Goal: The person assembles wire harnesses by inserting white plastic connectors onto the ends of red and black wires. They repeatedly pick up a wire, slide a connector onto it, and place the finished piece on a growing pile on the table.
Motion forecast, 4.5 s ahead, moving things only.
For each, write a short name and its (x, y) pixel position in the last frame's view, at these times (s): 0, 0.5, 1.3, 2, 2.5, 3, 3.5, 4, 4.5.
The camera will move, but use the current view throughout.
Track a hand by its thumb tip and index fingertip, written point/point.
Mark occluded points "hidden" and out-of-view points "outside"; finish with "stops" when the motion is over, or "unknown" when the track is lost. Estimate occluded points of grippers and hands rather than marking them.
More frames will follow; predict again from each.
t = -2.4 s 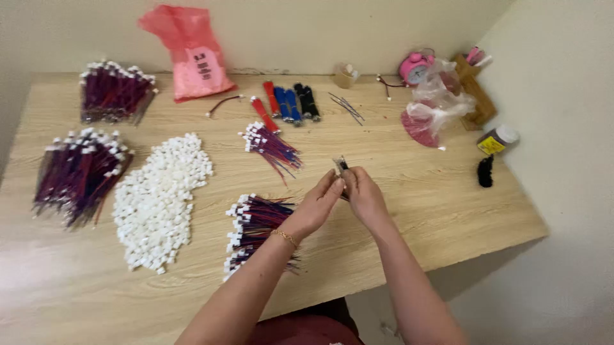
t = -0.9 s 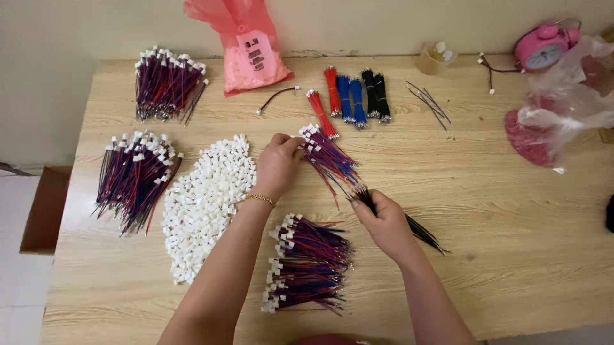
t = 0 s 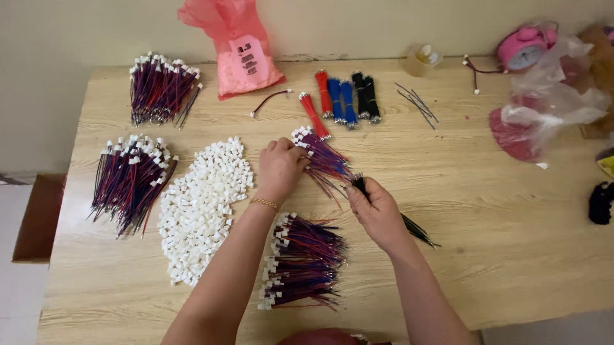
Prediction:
bundle of black wires: (391, 210) (388, 231) (381, 269) (381, 260) (379, 253) (379, 253) (380, 245) (403, 212) (389, 207)
red and blue wires with white connector: (319, 165) (307, 197) (312, 241) (314, 239) (313, 228) (316, 232) (318, 230) (308, 222) hidden
left hand: (308, 162)/(304, 156) (288, 195)/(285, 184) (283, 228)/(293, 214) (288, 231)/(296, 217) (288, 221)/(295, 209) (293, 224)/(300, 211) (299, 225)/(306, 216) (291, 212)/(295, 204) (296, 157)/(296, 152)
right hand: (351, 187)/(351, 200) (334, 210)/(335, 207) (309, 252)/(315, 248) (316, 242)/(320, 240) (315, 237)/(316, 232) (317, 233)/(321, 229) (312, 234)/(316, 227) (372, 176)/(371, 179) (353, 178)/(345, 183)

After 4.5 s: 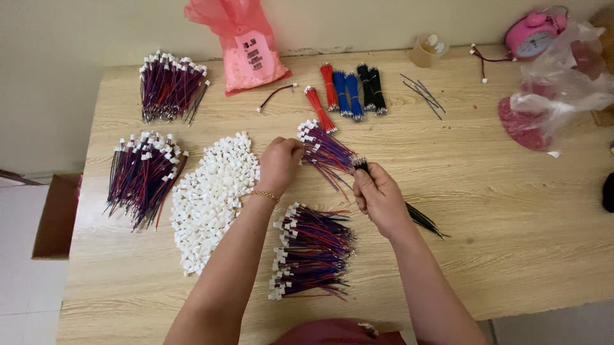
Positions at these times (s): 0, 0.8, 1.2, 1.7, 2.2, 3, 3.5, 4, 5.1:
bundle of black wires: (395, 198) (387, 228) (389, 233) (392, 234) (391, 235) (391, 234) (391, 232) (412, 219) (397, 222)
red and blue wires with white connector: (321, 163) (327, 209) (324, 209) (325, 208) (325, 213) (324, 214) (326, 215) (324, 226) hidden
red and blue wires with white connector: hidden (316, 244) (316, 244) (316, 244) (316, 244) (316, 244) (316, 244) (316, 244) (321, 196)
left hand: (303, 152)/(302, 147) (315, 206)/(316, 194) (313, 202)/(316, 193) (308, 201)/(312, 192) (307, 206)/(310, 194) (305, 209)/(309, 196) (312, 209)/(314, 198) (303, 220)/(304, 211) (308, 195)/(294, 194)
right hand: (359, 171)/(351, 175) (330, 208)/(323, 201) (327, 215)/(328, 203) (333, 213)/(337, 207) (328, 219)/(331, 212) (326, 221)/(330, 214) (322, 220)/(328, 213) (377, 186)/(369, 190) (346, 208)/(348, 211)

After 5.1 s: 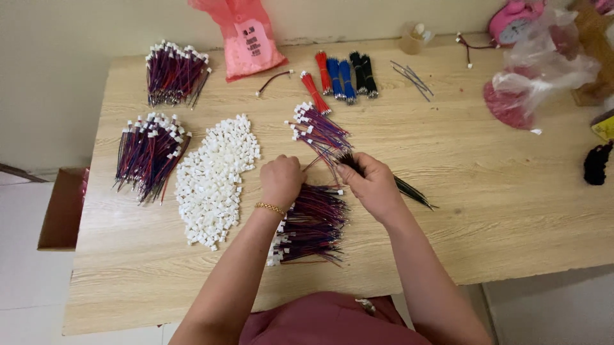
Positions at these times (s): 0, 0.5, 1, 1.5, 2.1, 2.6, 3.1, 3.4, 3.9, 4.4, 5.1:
bundle of black wires: (386, 178) (388, 184) (371, 187) (370, 186) (370, 182) (368, 182) (397, 173) (390, 177) (388, 182) (391, 183) (383, 185)
red and blue wires with white connector: (316, 160) (310, 161) (281, 181) (291, 192) (300, 187) (300, 188) (318, 195) hidden hidden hidden hidden
red and blue wires with white connector: (321, 187) (321, 187) (321, 187) (321, 187) (321, 187) (321, 187) (321, 187) (321, 187) (316, 181) (324, 173) (293, 226)
left hand: (305, 171)/(293, 170) (294, 168)/(290, 162) (276, 158)/(278, 150) (286, 170)/(292, 159) (292, 172)/(295, 162) (295, 175)/(298, 168) (309, 191)/(307, 184) (329, 194)/(330, 190) (330, 187)/(328, 184) (334, 187)/(331, 181) (312, 158)/(316, 145)
right hand: (338, 167)/(341, 171) (336, 172)/(338, 169) (310, 172)/(313, 169) (304, 174)/(308, 169) (309, 171)/(313, 167) (303, 176)/(309, 172) (370, 146)/(359, 150) (359, 155)/(355, 163) (347, 164)/(346, 172) (350, 167)/(348, 169) (341, 170)/(339, 169)

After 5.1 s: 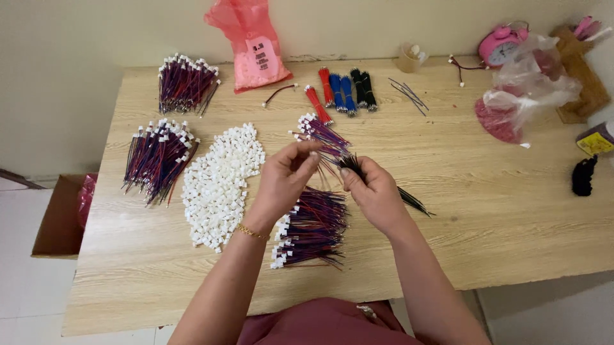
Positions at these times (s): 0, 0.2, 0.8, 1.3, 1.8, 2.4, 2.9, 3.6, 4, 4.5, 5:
bundle of black wires: (385, 185) (380, 184) (379, 185) (379, 184) (381, 182) (377, 180) (391, 173) (381, 168) (383, 172) (388, 176) (378, 188)
red and blue wires with white connector: (331, 170) (341, 198) (326, 173) (326, 174) (327, 174) (325, 178) (307, 183) hidden hidden hidden hidden
red and blue wires with white connector: hidden hidden hidden hidden hidden hidden hidden (325, 137) (323, 136) (323, 130) (323, 187)
left hand: (318, 158)/(322, 146) (322, 167)/(325, 161) (311, 168)/(315, 161) (309, 170)/(314, 163) (313, 169)/(316, 163) (311, 176)/(314, 170) (288, 168)/(294, 165) (314, 127)/(308, 123) (314, 129)/(305, 128) (309, 119)/(305, 100) (318, 165)/(321, 162)
right hand: (345, 170)/(343, 170) (335, 174)/(333, 169) (328, 174)/(330, 172) (326, 173)/(327, 171) (330, 174)/(333, 174) (321, 175)/(325, 175) (365, 145)/(357, 151) (347, 150)/(345, 155) (347, 154)/(344, 161) (350, 155)/(346, 159) (329, 171)/(327, 172)

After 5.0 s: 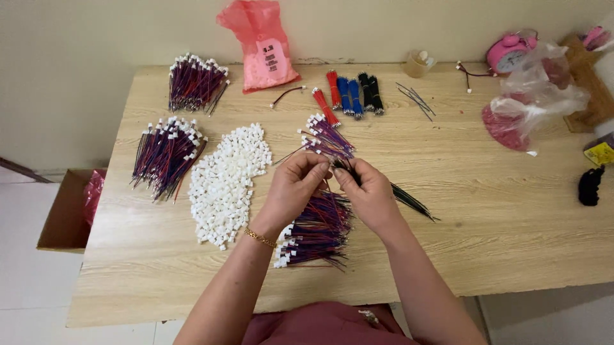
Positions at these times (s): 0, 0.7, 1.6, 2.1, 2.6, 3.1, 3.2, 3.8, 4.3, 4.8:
bundle of black wires: (385, 187) (383, 190) (386, 188) (383, 185) (383, 182) (386, 181) (385, 180) (396, 174) (393, 171) (387, 178)
red and blue wires with white connector: hidden hidden hidden hidden hidden hidden hidden (325, 150) (331, 144) (337, 166)
left hand: (326, 164)/(329, 161) (313, 172)/(319, 173) (316, 171)/(321, 173) (312, 170)/(317, 173) (311, 166)/(317, 169) (316, 172)/(320, 173) (316, 172)/(319, 174) (313, 140)/(311, 133) (320, 133)/(318, 126) (330, 157)/(333, 154)
right hand: (337, 169)/(335, 170) (326, 182)/(329, 179) (328, 181)/(337, 179) (325, 181)/(331, 179) (325, 176)/(332, 173) (323, 178)/(330, 175) (322, 177)/(327, 176) (365, 145)/(357, 150) (354, 148)/(348, 154) (343, 161)/(338, 167)

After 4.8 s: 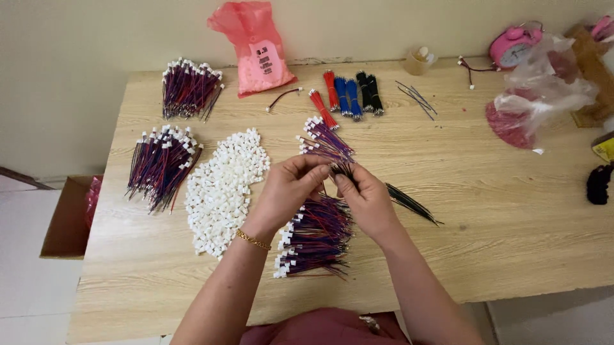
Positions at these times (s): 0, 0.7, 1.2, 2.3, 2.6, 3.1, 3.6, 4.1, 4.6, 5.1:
bundle of black wires: (386, 190) (380, 200) (381, 203) (378, 195) (377, 191) (402, 182) (400, 186) (385, 184) (380, 194) (383, 207)
red and blue wires with white connector: (334, 176) (323, 180) (323, 188) (321, 190) (320, 190) (316, 192) hidden hidden hidden hidden
red and blue wires with white connector: hidden hidden hidden hidden hidden hidden (320, 164) (318, 145) (329, 176) (325, 192)
left hand: (326, 169)/(329, 165) (314, 178)/(318, 177) (304, 183)/(312, 175) (305, 184)/(310, 179) (307, 185)/(312, 180) (294, 172)/(293, 164) (303, 156)/(304, 153) (299, 147)/(304, 142) (317, 170)/(320, 164) (314, 186)/(316, 183)
right hand: (339, 173)/(335, 178) (327, 182)/(327, 186) (326, 188)/(328, 191) (320, 190)/(321, 193) (316, 187)/(316, 189) (379, 149)/(371, 149) (375, 165)/(368, 164) (344, 156)/(335, 161) (332, 175)/(327, 178) (326, 192)/(326, 191)

